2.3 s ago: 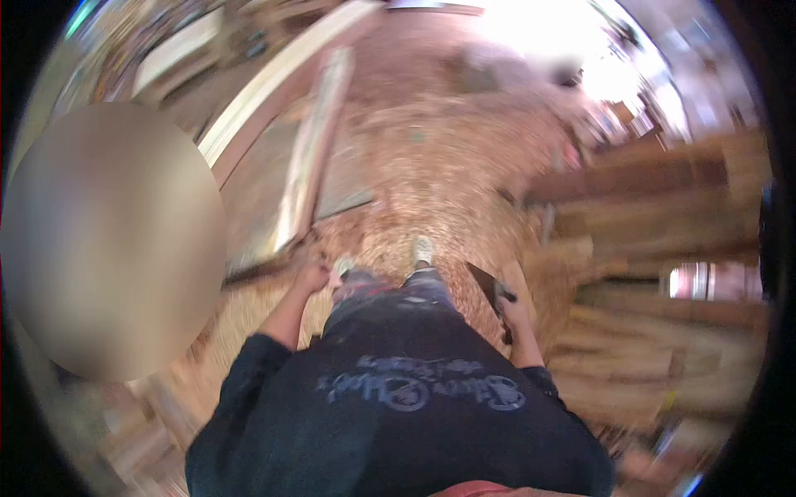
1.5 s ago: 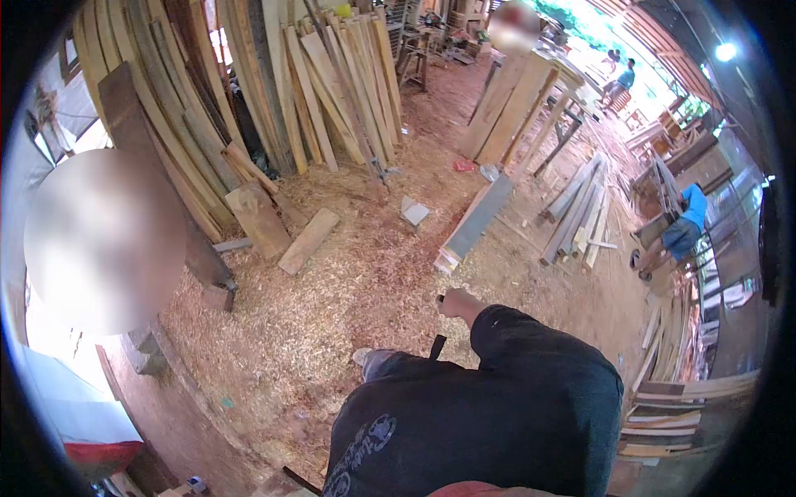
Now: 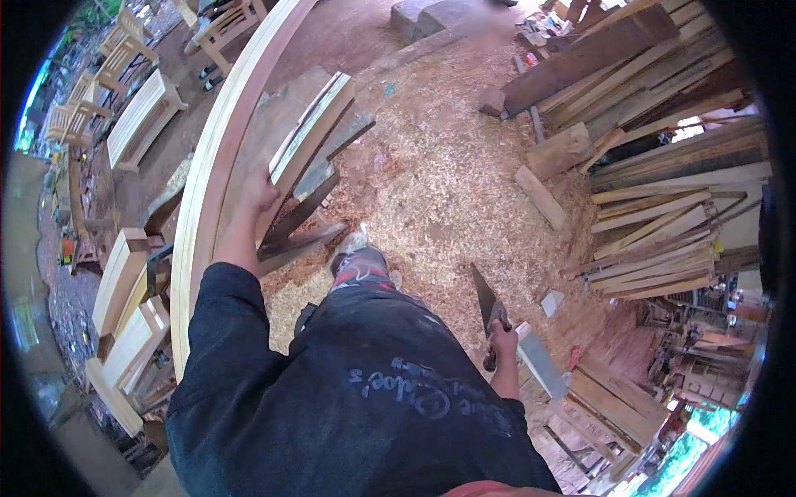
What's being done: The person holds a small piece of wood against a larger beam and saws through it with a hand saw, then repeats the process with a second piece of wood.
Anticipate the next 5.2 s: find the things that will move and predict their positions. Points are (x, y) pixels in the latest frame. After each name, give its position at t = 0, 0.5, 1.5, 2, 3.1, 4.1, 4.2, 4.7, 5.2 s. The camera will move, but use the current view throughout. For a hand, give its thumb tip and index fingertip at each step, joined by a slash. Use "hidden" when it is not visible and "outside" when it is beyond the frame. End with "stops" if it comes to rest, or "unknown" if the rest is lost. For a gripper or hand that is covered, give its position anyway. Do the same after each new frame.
hand saw: (490, 307) (428, 373) (460, 278) (388, 143) (332, 148) (332, 141) (332, 110) (334, 110) (332, 134)
short pale wooden board: (292, 155) (296, 146) (298, 143) (321, 143) stops
left hand: (278, 192)/(270, 176) (325, 117)/(326, 85) (316, 123)/(321, 93) (331, 86)/(328, 94) (334, 81)/(327, 92) stops
right hand: (495, 319)/(494, 327) (427, 372)/(415, 381) (433, 288)/(457, 291) (364, 207)/(383, 200) (318, 197)/(347, 182) (318, 186)/(345, 171) (321, 152)/(344, 143) (323, 153)/(344, 141) (315, 179)/(340, 161)

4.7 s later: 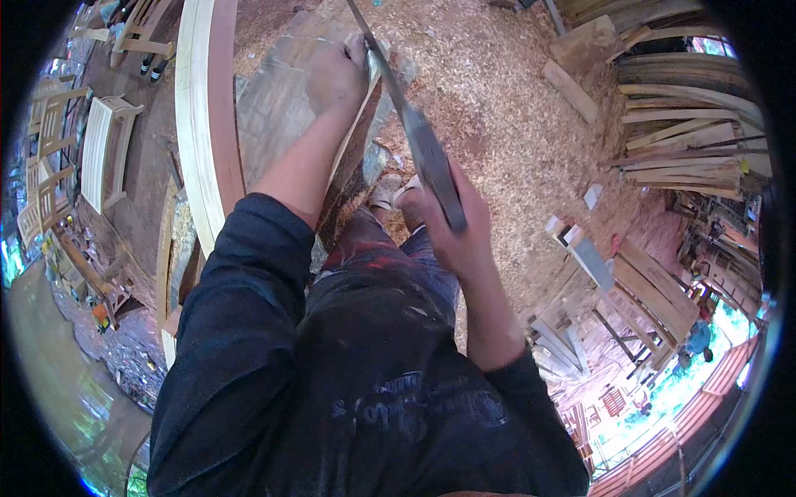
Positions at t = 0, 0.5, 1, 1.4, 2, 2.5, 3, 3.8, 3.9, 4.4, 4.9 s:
hand saw: (404, 109) (420, 158) (432, 191) (393, 84) (382, 53) (371, 122) (382, 169) (368, 185) (372, 184) (385, 175) (392, 156)
short pale wooden board: (352, 130) (356, 125) (355, 128) (356, 132) (350, 135) (343, 168) (340, 182) (339, 201) (341, 198) (352, 188) (348, 184)
left hand: (363, 39)/(350, 62) (365, 39)/(350, 59) (362, 40)/(352, 59) (359, 39)/(350, 55) (359, 57)/(347, 56) (345, 187)/(324, 163) (346, 197)/(327, 174) (337, 226)/(331, 206) (339, 223)/(333, 205) (351, 216)/(345, 194) (354, 210)/(344, 183)
right hand: (420, 196)/(437, 157) (433, 252)/(453, 207) (444, 276)/(463, 235) (402, 162)/(425, 127) (389, 118)/(399, 98) (384, 193)/(392, 165) (382, 218)/(392, 181) (385, 241)/(387, 224) (387, 238)/(389, 223) (398, 234)/(399, 219) (402, 224)/(405, 206)

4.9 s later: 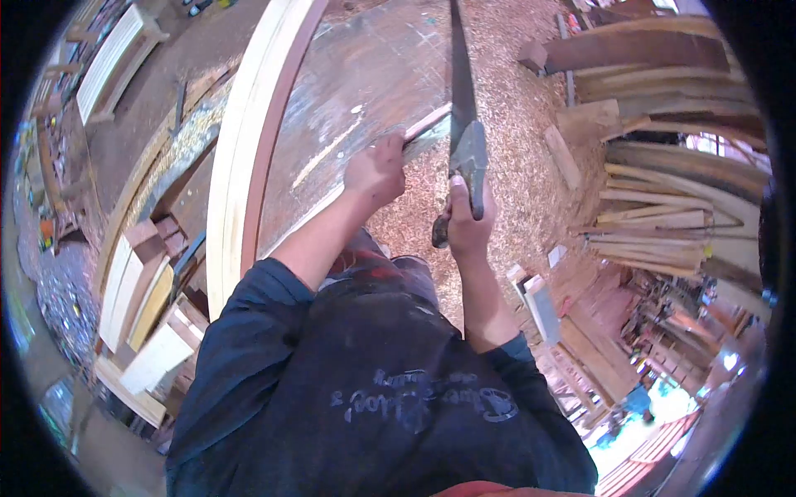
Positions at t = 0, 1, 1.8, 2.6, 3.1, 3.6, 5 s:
hand saw: (465, 124) (445, 291) (447, 273) (467, 169) (444, 268) (438, 282) (439, 283)
right hand: (454, 183)/(457, 171) (429, 359)/(441, 339) (428, 343)/(445, 320) (448, 215)/(460, 196) (427, 331)/(445, 307) (420, 350)/(438, 326) (424, 352)/(442, 328)

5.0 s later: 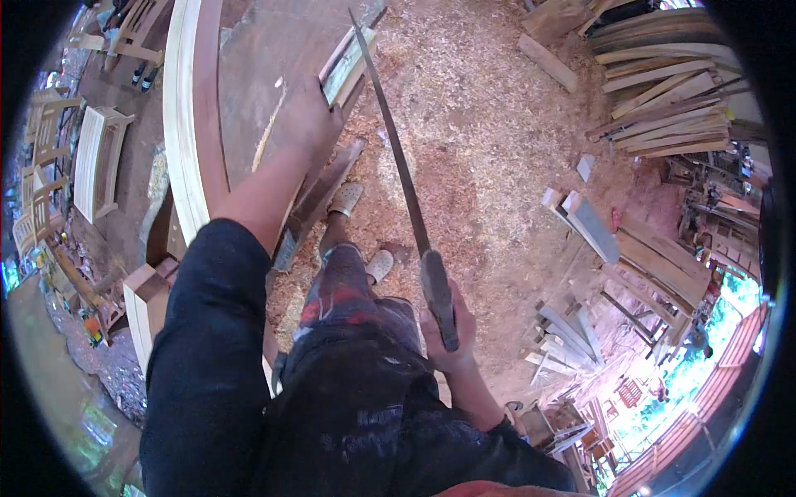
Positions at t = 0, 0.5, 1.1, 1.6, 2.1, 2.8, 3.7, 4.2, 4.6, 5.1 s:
hand saw: (414, 211) (396, 159) (359, 26) (365, 27) (364, 30) (372, 34) (362, 37) (361, 36) (362, 49) (364, 38)
short pale wooden board: (331, 99) (331, 100) (329, 94) (320, 124) (325, 117) (323, 118) (322, 120) (322, 123) (320, 118) (330, 84)
left hand: (334, 106)/(314, 90) (334, 109)/(313, 89) (331, 104)/(315, 87) (347, 96)/(324, 72) (342, 107)/(319, 84) (349, 110)/(319, 78) (345, 100)/(327, 78) (341, 108)/(325, 73) (338, 109)/(325, 75) (332, 118)/(321, 77)
right hand: (425, 302)/(440, 266) (396, 240)/(418, 203) (349, 78)/(368, 58) (359, 83)/(388, 52) (356, 90)/(381, 57) (356, 90)/(380, 57) (354, 91)/(384, 59) (355, 89)/(384, 58) (357, 95)/(383, 66) (355, 96)/(387, 73)

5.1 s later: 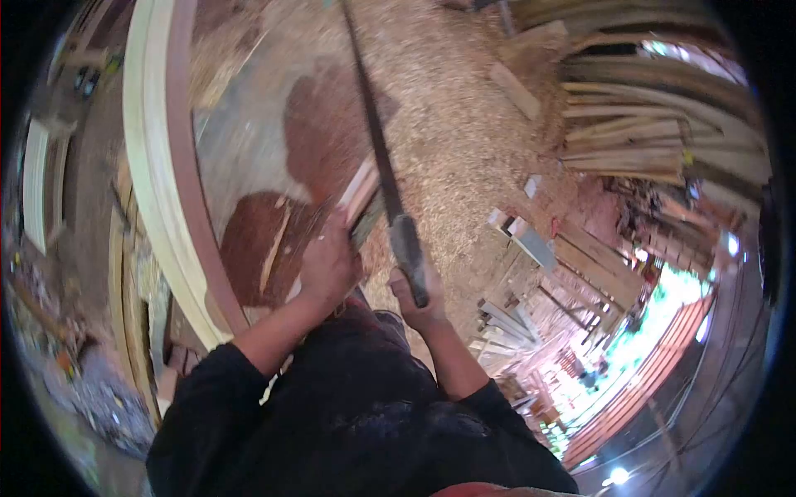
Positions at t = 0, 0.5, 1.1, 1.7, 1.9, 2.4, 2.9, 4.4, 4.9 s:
hand saw: (389, 186) (392, 187) (397, 200) (421, 315) (423, 351) (422, 294) (414, 266) (419, 346) (419, 278)
short pale wooden board: (345, 217) (342, 221) (345, 227) (337, 256) (334, 274) (334, 262) (335, 274) (337, 254) (338, 263)
left hand: (350, 257)/(336, 210) (354, 258)/(339, 210) (355, 253)/(338, 210) (355, 242)/(339, 217) (358, 248)/(341, 226) (355, 242)/(336, 219) (363, 242)/(340, 226) (368, 226)/(342, 206) (367, 231)/(346, 209)
right hand: (391, 276)/(412, 238) (391, 277)/(410, 242) (400, 274)/(416, 237) (419, 357)/(431, 329) (427, 401)/(437, 379) (412, 331)/(422, 302) (406, 303)/(415, 276) (419, 388)/(429, 366) (409, 318)/(421, 286)

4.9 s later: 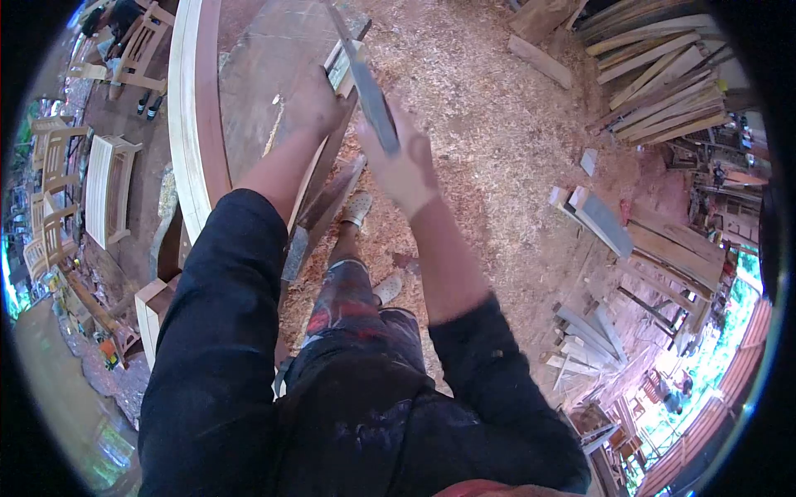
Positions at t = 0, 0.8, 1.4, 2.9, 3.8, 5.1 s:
hand saw: (358, 68) (402, 199) (346, 47) (400, 204) (356, 64) (364, 85)
short pale wooden board: (321, 137) (322, 134) (305, 170) (308, 161) (320, 140) (316, 142)
left hand: (343, 95)/(321, 78) (349, 94)/(322, 79) (347, 85)/(332, 66) (336, 93)/(320, 68) (343, 92)/(322, 77) (352, 90)/(327, 79)
right hand: (362, 126)/(381, 103) (410, 282)/(425, 245) (329, 75)/(359, 52) (406, 287)/(432, 243) (353, 113)/(365, 96) (367, 137)/(380, 113)

